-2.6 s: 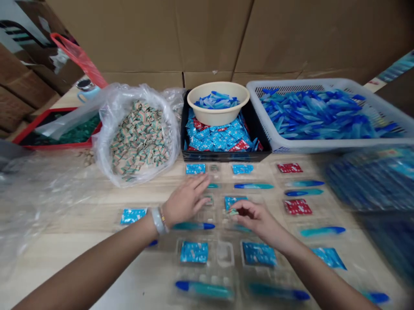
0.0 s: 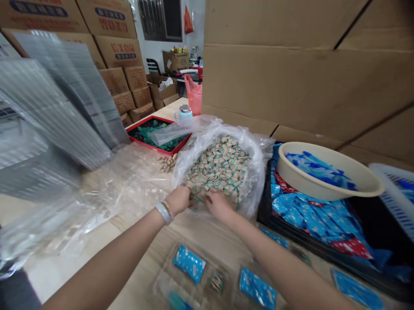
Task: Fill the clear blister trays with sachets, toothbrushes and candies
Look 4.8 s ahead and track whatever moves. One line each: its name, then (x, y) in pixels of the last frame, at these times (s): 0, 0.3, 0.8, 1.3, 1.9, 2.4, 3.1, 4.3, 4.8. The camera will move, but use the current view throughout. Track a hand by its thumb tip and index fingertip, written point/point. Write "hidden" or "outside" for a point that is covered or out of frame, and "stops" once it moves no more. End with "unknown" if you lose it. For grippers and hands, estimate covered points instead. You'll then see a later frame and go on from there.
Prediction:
left hand: (190, 202)/(191, 198) (194, 202)/(199, 196) (196, 196)/(198, 196) (190, 195)/(196, 192) (191, 188)/(195, 187) (195, 202)/(198, 196) (201, 210)/(199, 206) (208, 208)/(212, 204) (205, 207)/(211, 206)
right hand: (207, 200)/(205, 199) (205, 202)/(202, 198) (201, 200)/(201, 198) (205, 199)/(203, 199) (200, 198)/(198, 195) (213, 205)/(209, 202) (213, 209)/(209, 204) stops

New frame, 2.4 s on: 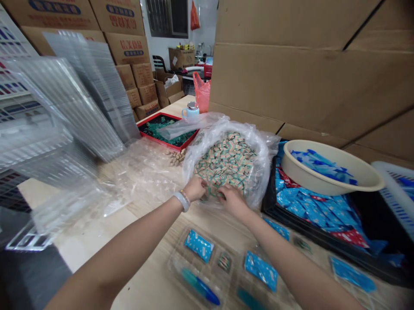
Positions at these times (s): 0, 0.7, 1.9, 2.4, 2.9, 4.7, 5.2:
small beige and green candy: hidden hidden hidden hidden (212, 184) hidden outside
small beige and green candy: hidden hidden hidden hidden (222, 196) (335, 269) outside
left hand: (204, 193)/(206, 188) (210, 200)/(207, 197) (216, 198)/(220, 195) (214, 197)/(219, 197) (215, 189)/(215, 189) unknown
right hand: (221, 196)/(216, 194) (220, 200)/(216, 195) (223, 200)/(219, 198) (221, 201)/(216, 197) (225, 199)/(220, 195) (360, 284)/(349, 276) outside

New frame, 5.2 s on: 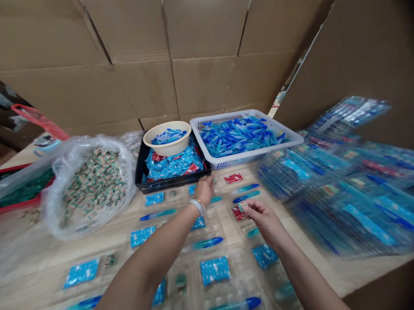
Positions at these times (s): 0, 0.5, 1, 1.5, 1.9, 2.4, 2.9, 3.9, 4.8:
small beige and green candy: (244, 207) (215, 214) (212, 214) (213, 215) (213, 215) (213, 215) (213, 215) (213, 215) hidden
left hand: (213, 183)/(215, 178) (216, 184)/(218, 184) (214, 184)/(215, 183) (212, 184)/(216, 178) (208, 185)/(213, 181) (209, 186)/(212, 185) (211, 187)/(213, 187) (206, 189)/(212, 187) (73, 222)/(79, 221)
right hand: (243, 206)/(242, 207) (219, 216)/(216, 215) (218, 216)/(215, 216) (221, 189)/(217, 188) (217, 182)/(215, 183) (217, 180)/(214, 182) (216, 180)/(213, 183) (215, 183)/(211, 184) (91, 208)/(90, 212)

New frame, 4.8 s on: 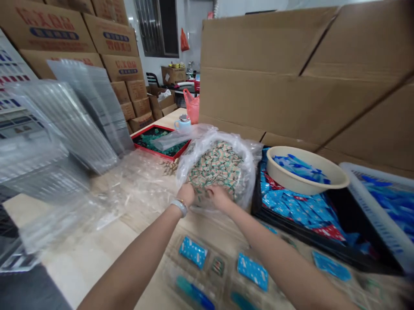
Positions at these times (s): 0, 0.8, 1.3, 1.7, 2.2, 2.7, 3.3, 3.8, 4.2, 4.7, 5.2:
left hand: (193, 191)/(193, 192) (194, 212)/(194, 213) (193, 209)/(197, 211) (193, 202)/(194, 204) (196, 210)/(197, 213) (199, 196)/(198, 195) (198, 203)/(205, 200) (204, 205)/(208, 204) (208, 195)/(206, 194) (207, 195)/(210, 199) (202, 199)/(205, 200)
right hand: (211, 191)/(206, 193) (207, 215)/(204, 215) (211, 205)/(208, 205) (207, 205)/(201, 205) (214, 204)/(210, 206) (210, 203)/(207, 203) (211, 203)/(204, 201) (214, 207)/(210, 209) (209, 199)/(209, 199) (211, 198)/(207, 200) (214, 206)/(209, 206)

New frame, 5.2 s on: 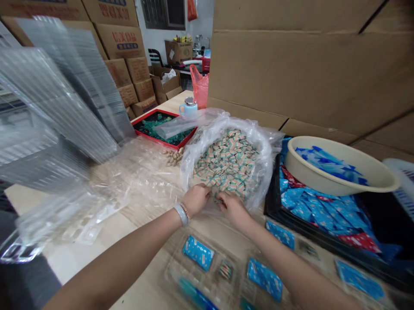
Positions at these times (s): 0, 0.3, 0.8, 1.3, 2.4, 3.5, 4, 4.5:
small beige and green candy: hidden hidden hidden hidden hidden (215, 183) (249, 195) (327, 223)
small beige and green candy: hidden hidden hidden hidden (214, 193) (210, 194) (207, 193) (258, 196)
left hand: (209, 195)/(212, 197) (210, 195)/(212, 198) (207, 189)/(213, 187) (202, 185)/(203, 183) (210, 201)/(217, 188) (209, 200)/(214, 195) (209, 197)/(213, 196) (269, 196)/(259, 195)
right hand: (222, 203)/(216, 203) (220, 203)/(215, 201) (224, 197)/(217, 195) (225, 199)/(218, 197) (223, 202)/(217, 200) (217, 188)/(212, 184) (220, 193)/(217, 192) (347, 237)/(329, 228)

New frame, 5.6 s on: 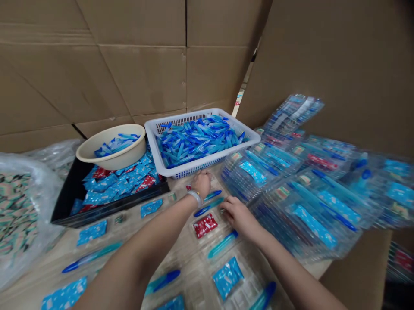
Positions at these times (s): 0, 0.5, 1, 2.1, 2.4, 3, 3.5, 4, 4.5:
small beige and green candy: (223, 210) (225, 214) (225, 220) hidden hidden hidden hidden hidden hidden
left hand: (210, 178)/(211, 178) (214, 187)/(213, 178) (209, 199)/(207, 185) outside outside outside outside outside outside
right hand: (227, 212)/(219, 213) (226, 214)/(222, 212) (219, 220)/(220, 214) outside outside outside outside outside outside

